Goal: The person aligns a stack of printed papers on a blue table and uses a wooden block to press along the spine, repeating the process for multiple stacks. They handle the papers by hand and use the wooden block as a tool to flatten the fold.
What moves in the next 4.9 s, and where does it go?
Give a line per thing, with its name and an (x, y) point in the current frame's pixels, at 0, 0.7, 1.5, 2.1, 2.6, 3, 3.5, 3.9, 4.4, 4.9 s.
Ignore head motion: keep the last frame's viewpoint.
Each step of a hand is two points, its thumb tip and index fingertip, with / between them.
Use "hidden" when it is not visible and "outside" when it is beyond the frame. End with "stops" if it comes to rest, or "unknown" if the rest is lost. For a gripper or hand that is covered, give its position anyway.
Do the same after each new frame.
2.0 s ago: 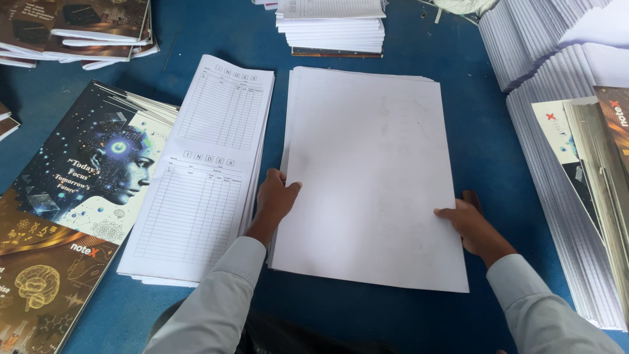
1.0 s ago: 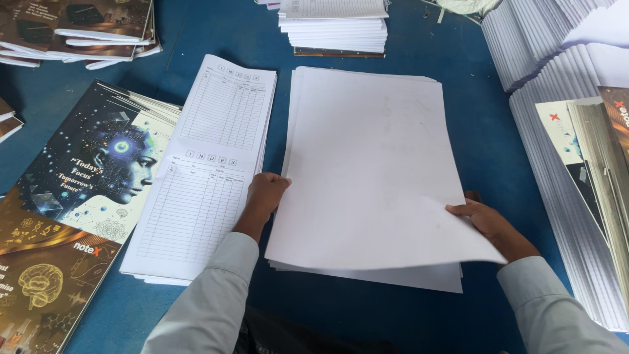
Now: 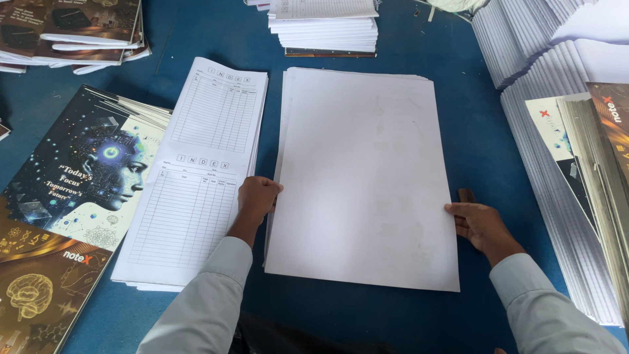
set of white printed sheets: (361, 173) (375, 172) (364, 174) (359, 172) (351, 172) stops
left hand: (281, 187)/(278, 190) (294, 188)/(293, 192) (310, 192)/(306, 196) (324, 177)/(318, 190) (316, 180)/(312, 183) (314, 182)/(308, 178) (313, 179)/(306, 177) (310, 179)/(306, 177) (306, 180)/(307, 178) (315, 173)/(319, 168)
right hand: (446, 205)/(451, 209) (455, 187)/(462, 194) (368, 188)/(375, 197) (327, 197)/(331, 202) (345, 186)/(352, 175) (373, 176)/(391, 154) (377, 175)/(389, 154) (374, 178)/(388, 156) (369, 181)/(382, 157) (382, 173)/(388, 159)

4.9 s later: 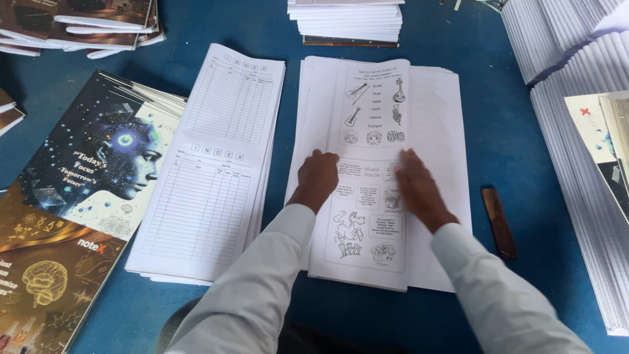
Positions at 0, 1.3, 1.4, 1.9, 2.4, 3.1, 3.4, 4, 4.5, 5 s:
dark wooden block: (498, 222) (449, 157) (426, 156) (394, 183) (400, 172) (409, 110) (408, 87) (408, 67) (408, 99) (411, 150)
left hand: (330, 167)/(334, 161) (342, 176)/(342, 152) (343, 174)/(343, 153) (343, 171)/(347, 152) (341, 170)/(348, 151) (343, 168)/(350, 146) (343, 168)/(349, 145) (341, 171)/(347, 142) (342, 167)/(349, 145) (347, 165)/(351, 148)
right hand: (400, 168)/(407, 154) (456, 162)/(449, 148) (432, 160)/(421, 139) (394, 190)/(389, 171) (401, 180)/(397, 161) (411, 118)/(411, 102) (410, 96)/(412, 81) (408, 76)/(414, 62) (409, 107)/(409, 91) (413, 158)/(410, 141)

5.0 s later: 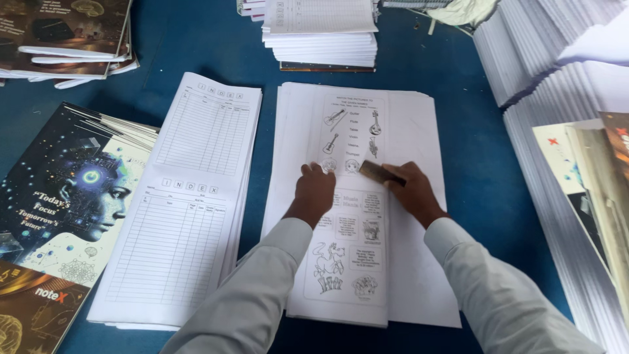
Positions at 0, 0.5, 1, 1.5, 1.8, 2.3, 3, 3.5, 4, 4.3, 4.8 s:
dark wooden block: (385, 176) (398, 258) (403, 336) (412, 326) (484, 261) (489, 259) (477, 271) stops
set of white printed sheets: (347, 191) (347, 188) (347, 186) (345, 185) (347, 187) (342, 188) (318, 190) (244, 187) (194, 188) (179, 189) (172, 192)
left hand: (324, 190)/(328, 172) (323, 188)/(325, 176) (322, 188)/(326, 171) (325, 190)/(325, 183) (362, 210)/(357, 194) (387, 208)/(382, 177) (322, 169)/(331, 155) (231, 161)/(238, 144) (164, 176)/(168, 160) (134, 186)/(138, 169) (190, 174)/(194, 166)
right hand: (387, 183)/(384, 166) (386, 237)/(380, 218) (389, 304)/(372, 284) (390, 282)/(379, 267) (460, 229)/(461, 211) (470, 243)/(476, 230) (439, 239)/(448, 223) (443, 240)/(452, 225) (465, 245)/(465, 232) (473, 247)/(469, 232) (445, 236)/(453, 235)

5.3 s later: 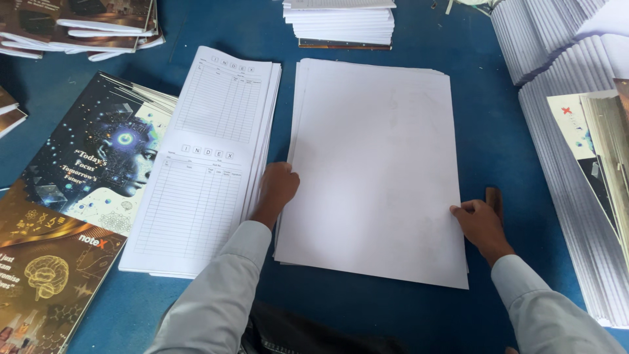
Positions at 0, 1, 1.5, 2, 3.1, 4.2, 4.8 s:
left hand: (293, 175)/(290, 171) (302, 167)/(288, 170) (295, 167)/(292, 170) (297, 171)/(295, 175) (328, 180)/(324, 186) (336, 178)/(331, 174) (346, 182)/(341, 185)
right hand: (452, 208)/(462, 209) (458, 202)/(460, 204) (455, 205)/(455, 204) (467, 198)/(465, 205) (414, 179)/(421, 187) (356, 190)/(360, 196) (356, 188)/(361, 196)

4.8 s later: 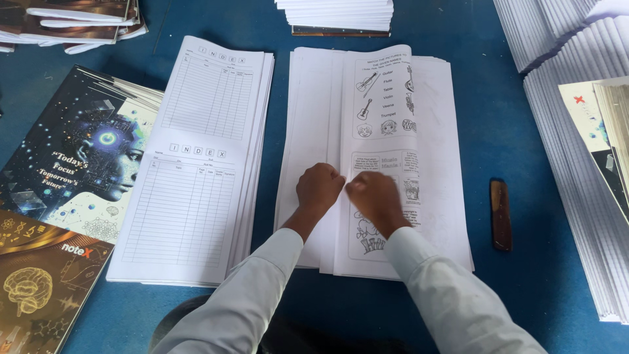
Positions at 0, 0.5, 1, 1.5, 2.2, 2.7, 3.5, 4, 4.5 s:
dark wooden block: (500, 214) (500, 214) (500, 214) (500, 214) (500, 214) (500, 214) (487, 185) (414, 177) (423, 156)
left hand: (342, 179)/(337, 182) (336, 180)/(326, 174) (330, 179)/(322, 176) (328, 178)/(323, 175) (321, 176)/(322, 159) (336, 178)/(340, 169) (350, 190)/(351, 146) (349, 189)/(350, 153) (348, 186)/(364, 145)
right hand: (353, 185)/(359, 193) (401, 163)/(414, 140) (395, 164)/(406, 142) (391, 166)/(403, 143) (385, 169)/(398, 144) (437, 166)/(440, 155) (476, 188)/(483, 186) (407, 185)/(396, 171) (417, 178)/(410, 159)

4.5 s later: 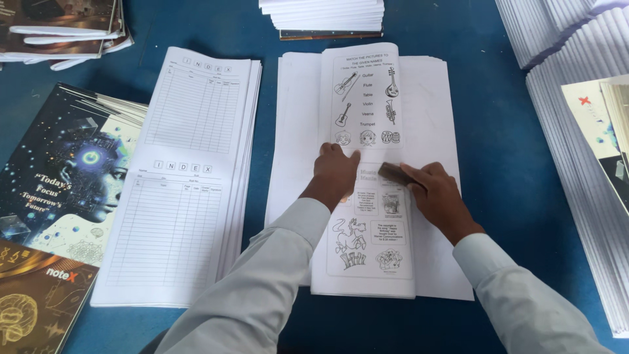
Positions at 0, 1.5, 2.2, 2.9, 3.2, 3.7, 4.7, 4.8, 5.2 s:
dark wooden block: (406, 179) (395, 43) (402, 85) (407, 154) (413, 187) (418, 253) (479, 212) (492, 206) (510, 199)
left hand: (340, 193)/(355, 151) (346, 174)/(354, 145) (345, 180)/(357, 149) (342, 180)/(354, 150) (344, 179)/(353, 149) (342, 175)/(351, 149) (348, 174)/(348, 169) (352, 176)/(351, 168) (417, 190)/(387, 166)
right hand: (411, 185)/(403, 165) (401, 61)/(405, 45) (405, 103)/(402, 85) (407, 161)/(399, 144) (409, 191)/(401, 172) (413, 249)/(395, 231) (463, 204)/(462, 181) (476, 197)/(479, 175) (497, 207)/(507, 190)

